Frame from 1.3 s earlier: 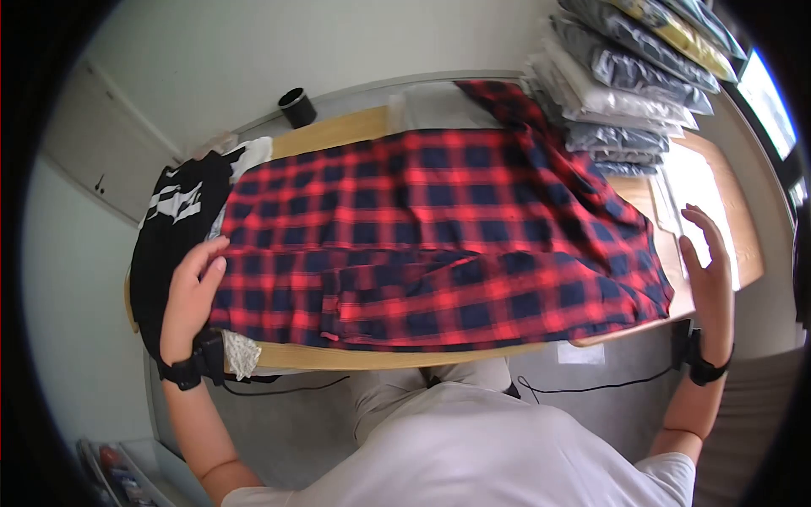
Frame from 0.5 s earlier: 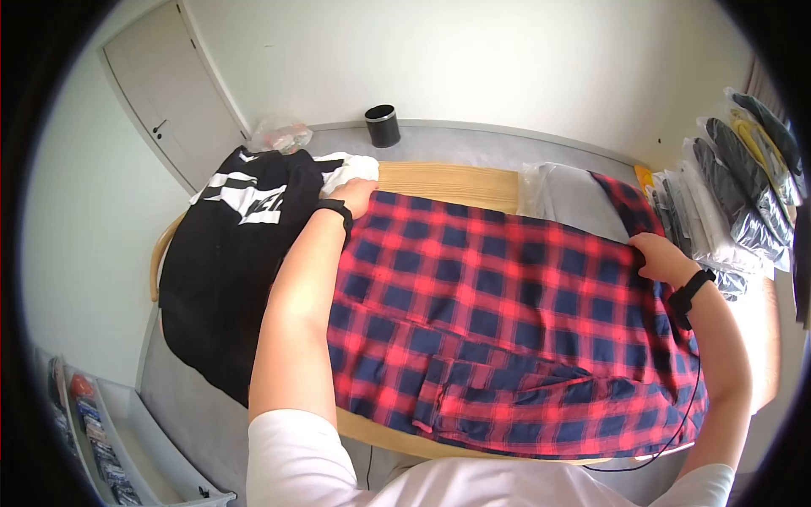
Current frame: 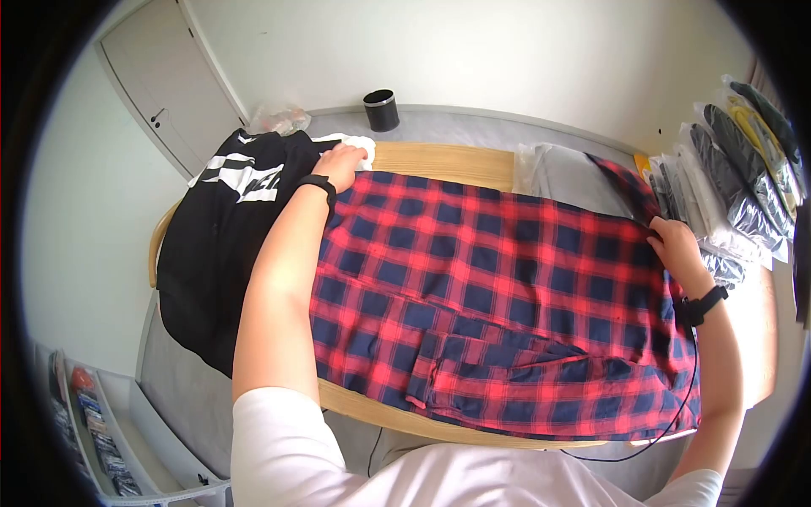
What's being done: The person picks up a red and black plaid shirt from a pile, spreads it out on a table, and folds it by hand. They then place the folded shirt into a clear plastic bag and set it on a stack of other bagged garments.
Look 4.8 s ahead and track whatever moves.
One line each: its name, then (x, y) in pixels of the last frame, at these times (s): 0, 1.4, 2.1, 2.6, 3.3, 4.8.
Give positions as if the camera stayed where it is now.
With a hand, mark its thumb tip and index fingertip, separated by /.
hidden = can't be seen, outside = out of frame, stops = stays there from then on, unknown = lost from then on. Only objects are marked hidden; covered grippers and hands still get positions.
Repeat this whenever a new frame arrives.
red and black plaid shirt: (494, 298) (449, 332) (461, 335) (530, 351) (516, 340) (598, 373)
left hand: (353, 164)/(364, 158) (280, 269)/(281, 271) (277, 276)/(279, 279) (324, 286)/(353, 274) (411, 313)/(441, 311) (587, 484)/(622, 482)
right hand: (651, 240)/(656, 232) (648, 343)/(644, 344) (674, 326)/(670, 322) (672, 310)/(672, 303) (628, 201)/(625, 201) (704, 299)/(703, 290)

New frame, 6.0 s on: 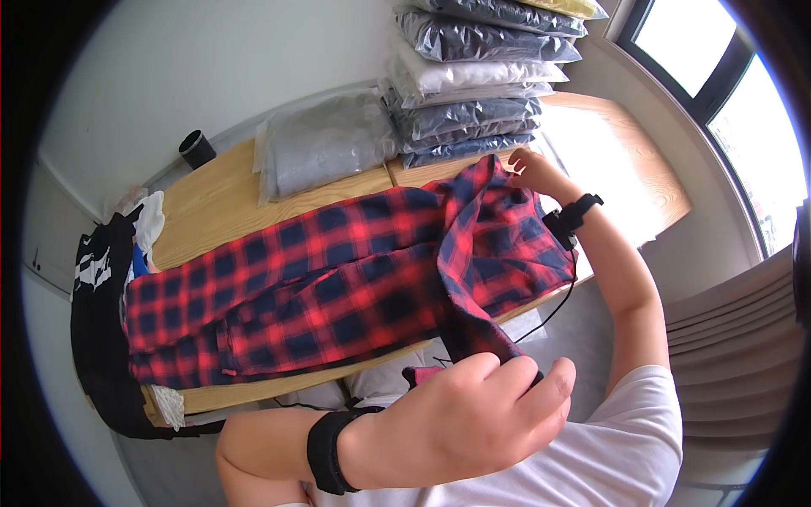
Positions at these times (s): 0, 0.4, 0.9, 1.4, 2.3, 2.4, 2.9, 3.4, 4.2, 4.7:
red and black plaid shirt: (355, 279) (364, 268) (369, 267) (371, 267) (369, 260) (364, 263) (357, 263) (355, 267) (362, 262) (381, 261)
left hand: (525, 408)/(545, 393) (564, 445)/(586, 423) (560, 478)/(590, 457) (563, 460)/(567, 444) (248, 301)/(223, 250) (254, 300)/(244, 272) (236, 252)/(220, 227) (249, 270)/(238, 249) (457, 268)/(458, 235) (474, 197)/(468, 163)
right hand: (506, 181)/(507, 170) (517, 176)/(520, 160) (521, 163)/(511, 154) (517, 171)/(504, 158) (515, 170)/(507, 165) (514, 170)/(506, 165) (510, 165)/(507, 165) (508, 165)/(506, 165) (515, 176)/(509, 157) (510, 178)/(527, 176)

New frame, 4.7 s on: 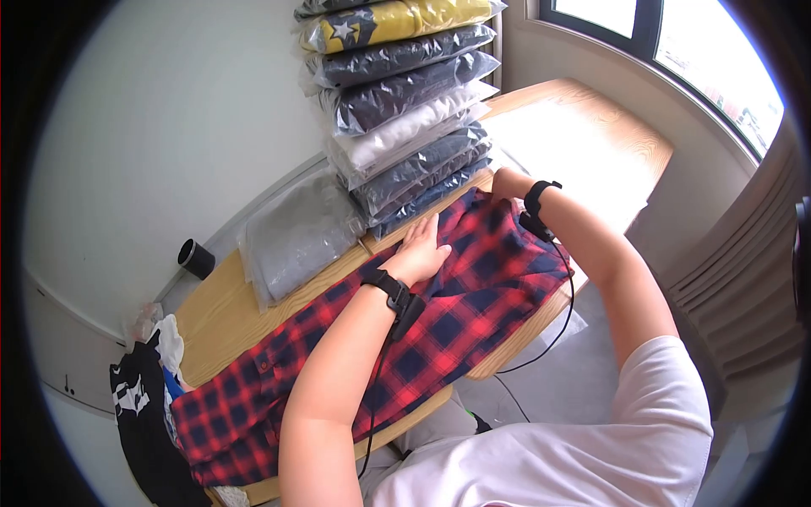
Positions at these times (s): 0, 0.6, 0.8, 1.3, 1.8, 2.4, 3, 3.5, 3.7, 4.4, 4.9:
red and black plaid shirt: (387, 330) (396, 328) (399, 327) (403, 328) (410, 328) (417, 324) (404, 333) (396, 332) (389, 339) (350, 367) (315, 373)
left hand: (448, 247)/(432, 214) (452, 230)/(434, 212) (448, 234)/(436, 217) (448, 228)/(439, 218) (492, 233)/(496, 214) (513, 236)/(503, 209) (379, 275)/(375, 252) (427, 265)/(424, 241) (373, 284)/(370, 256) (253, 371)/(250, 369) (400, 385)/(413, 348)
right hand: (484, 206)/(500, 196) (500, 212)/(505, 203) (505, 217)/(513, 210) (509, 214)/(503, 200) (558, 253)/(558, 251) (559, 273)/(566, 274) (499, 220)/(497, 221) (487, 206)/(486, 185) (489, 208)/(482, 185) (491, 207)/(484, 185) (418, 303)/(363, 239)

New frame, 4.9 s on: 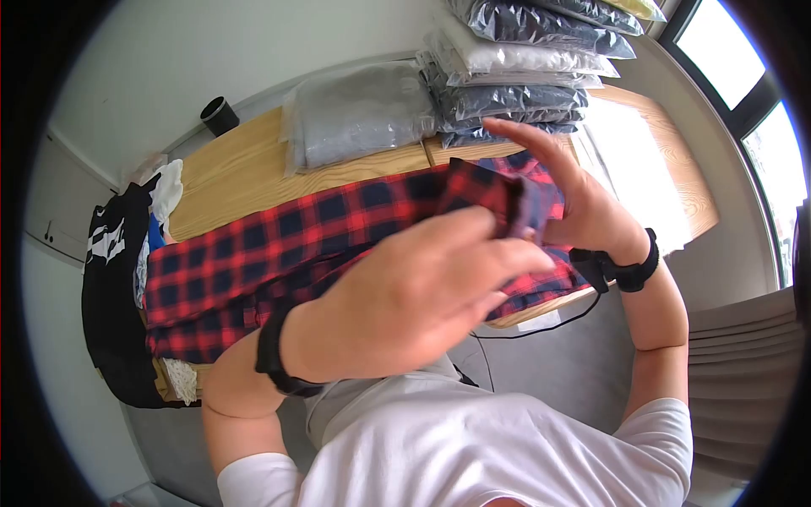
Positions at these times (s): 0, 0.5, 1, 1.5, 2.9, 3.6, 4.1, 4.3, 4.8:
red and black plaid shirt: (374, 253) (399, 251) (407, 255) (396, 257) (417, 250) (405, 259) (412, 257) stops
left hand: (485, 302)/(535, 263) (490, 288)/(499, 248) (460, 267)/(456, 238) (404, 255)/(389, 231) (493, 363)/(536, 332) (334, 334)/(315, 298) (340, 366)/(340, 341) (390, 387)/(403, 357) (409, 463)/(416, 434)
right hand: (516, 221)/(500, 126) (730, 204)/(730, 192) (723, 234)/(727, 215) (727, 240)/(731, 218) (565, 168)/(556, 153) (564, 167)/(559, 164) (566, 169)/(559, 161) (562, 169)/(554, 156) (565, 166)/(559, 165)

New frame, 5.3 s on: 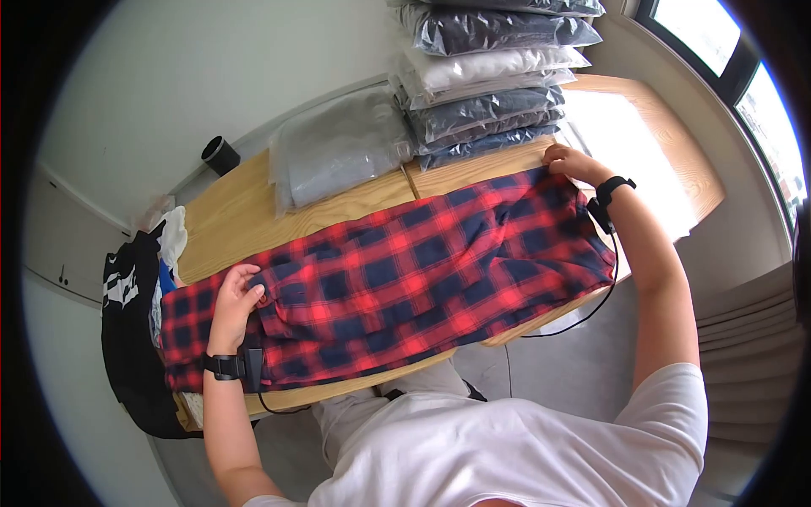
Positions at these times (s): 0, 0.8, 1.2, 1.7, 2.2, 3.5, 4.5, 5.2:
red and black plaid shirt: (390, 281) (365, 295) (374, 291) (374, 291) (374, 291) (273, 329) (241, 338) (271, 316)
left hand: (262, 289)/(258, 268) (277, 292)/(272, 259) (320, 321)/(312, 272) (318, 324)/(309, 271) unknown
right hand: (547, 172)/(546, 168) (538, 164)/(535, 146) (451, 253)/(459, 210) (495, 189)/(526, 166) (503, 185)/(538, 165) (316, 342)/(301, 308) (307, 370)/(287, 342) (304, 370)/(287, 342)

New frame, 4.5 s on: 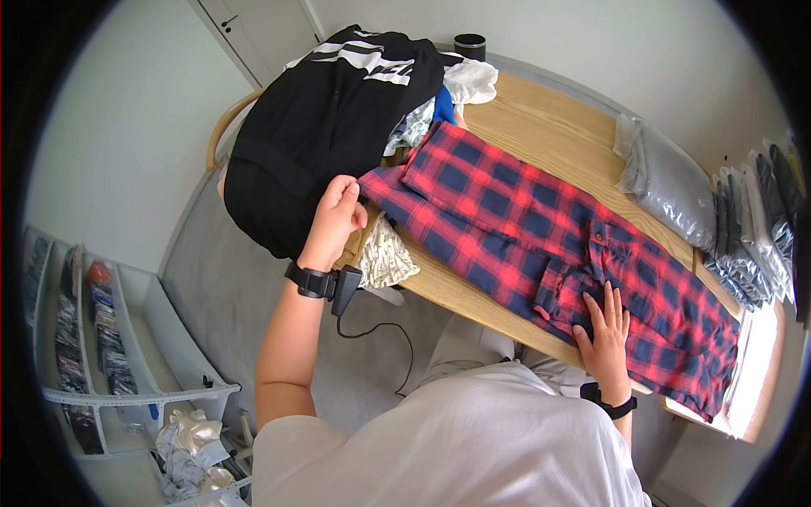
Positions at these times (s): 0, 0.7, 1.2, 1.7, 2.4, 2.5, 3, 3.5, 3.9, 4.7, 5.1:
red and black plaid shirt: (573, 260) (578, 259) (582, 269) (589, 272) (638, 303) (637, 303) (635, 307) (636, 307) (635, 306) (635, 308) (640, 311)
left hand: (357, 187)/(362, 191) (431, 177)/(428, 177) (414, 169)/(418, 173) (418, 164)/(417, 165) (557, 287)/(571, 271) (523, 279)/(540, 258) (547, 325)/(561, 290) (548, 331)/(560, 297) (543, 244)/(557, 210) (567, 193)/(563, 190) (562, 194)/(558, 188)
right hand: (580, 330)/(589, 296) (579, 328)/(590, 296) (578, 329)/(591, 298) (577, 329)/(591, 299) (627, 274)/(613, 263) (620, 275)/(616, 258) (630, 249)/(628, 257) (622, 257)/(620, 275) (627, 257)/(634, 270) (641, 246)/(639, 248) (627, 273)/(656, 255)

